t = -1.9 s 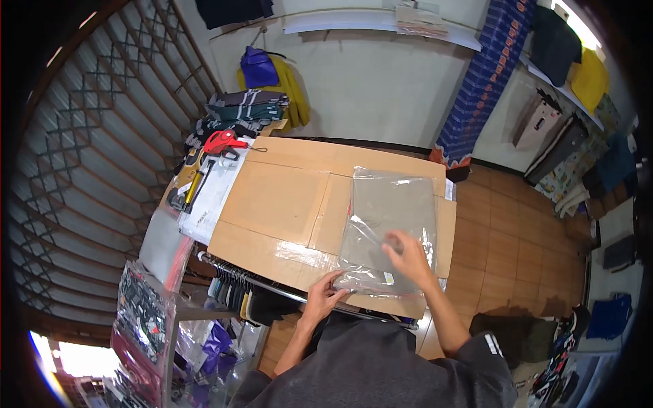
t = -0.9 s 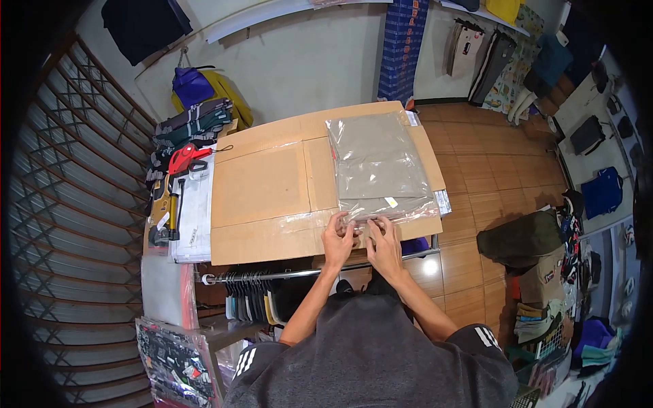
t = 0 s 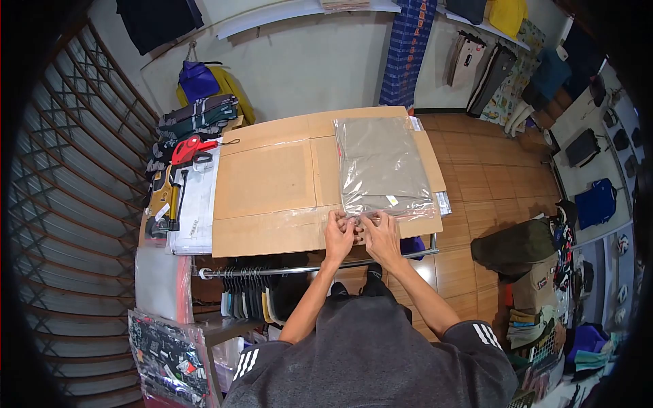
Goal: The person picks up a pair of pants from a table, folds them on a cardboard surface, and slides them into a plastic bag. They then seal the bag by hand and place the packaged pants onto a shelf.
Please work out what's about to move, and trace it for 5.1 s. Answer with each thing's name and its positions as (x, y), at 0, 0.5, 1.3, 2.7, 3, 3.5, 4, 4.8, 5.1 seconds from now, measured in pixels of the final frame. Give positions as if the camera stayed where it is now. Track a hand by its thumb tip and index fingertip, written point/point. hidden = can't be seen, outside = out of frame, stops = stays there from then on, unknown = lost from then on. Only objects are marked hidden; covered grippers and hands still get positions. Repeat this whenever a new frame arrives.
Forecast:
left hand: (353, 218)/(345, 214) (352, 219)/(344, 215) (353, 222)/(345, 215) (328, 220)/(320, 214) (333, 219)/(324, 214) (336, 218)/(324, 212) (340, 219)/(326, 207) (348, 222)/(335, 203) (350, 221)/(338, 203)
right hand: (368, 230)/(364, 215) (365, 227)/(360, 212) (363, 230)/(370, 215) (424, 222)/(421, 227) (420, 220)/(418, 226) (418, 221)/(415, 226) (414, 221)/(410, 225) (406, 221)/(403, 226) (404, 221)/(400, 227)

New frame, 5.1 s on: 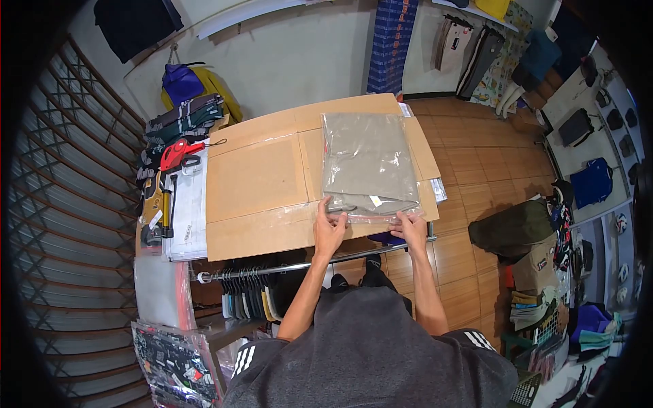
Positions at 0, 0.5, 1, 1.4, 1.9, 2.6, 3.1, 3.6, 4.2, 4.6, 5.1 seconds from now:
khaki pants in clear plastic bag: (368, 165) (369, 165) (369, 167) (369, 167) (370, 169) (374, 168) (437, 197) (485, 204) (502, 136) (472, 100) (422, 37)
left hand: (344, 215)/(331, 197) (347, 215)/(335, 198) (350, 217)/(339, 199) (357, 217)/(345, 200) (362, 218)/(347, 200) (334, 212)/(318, 207) (404, 204)/(394, 209) (489, 185)/(484, 177) (507, 118)/(503, 113) (468, 83)/(462, 81) (414, 29)/(403, 27)
right hand: (399, 211)/(396, 217) (396, 211)/(393, 217) (393, 213)/(389, 218) (390, 215)/(385, 219) (386, 216)/(382, 220) (415, 202)/(414, 208) (478, 232)/(472, 222) (505, 235)/(501, 232) (515, 152)/(508, 155) (486, 105)/(480, 103) (435, 36)/(427, 33)

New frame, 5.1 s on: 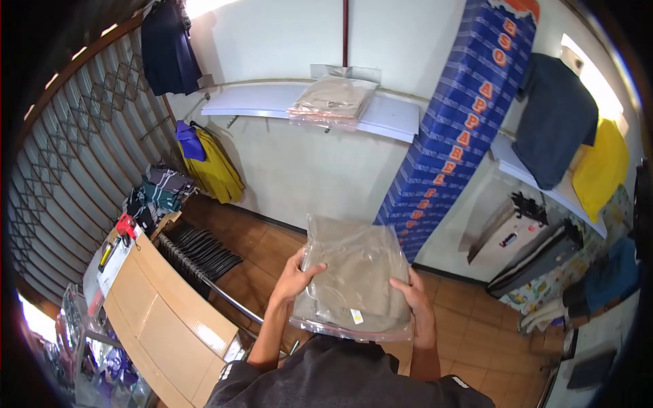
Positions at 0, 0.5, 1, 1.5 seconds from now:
khaki pants in clear plastic bag: (353, 277) (344, 128) (334, 92) (335, 91)
left hand: (326, 267)/(323, 248) (313, 127)/(313, 116) (311, 85)/(305, 80) (308, 87)/(302, 79)
right hand: (391, 282)/(394, 261) (374, 140)/(382, 124) (356, 95)/(367, 92) (364, 96)/(374, 91)

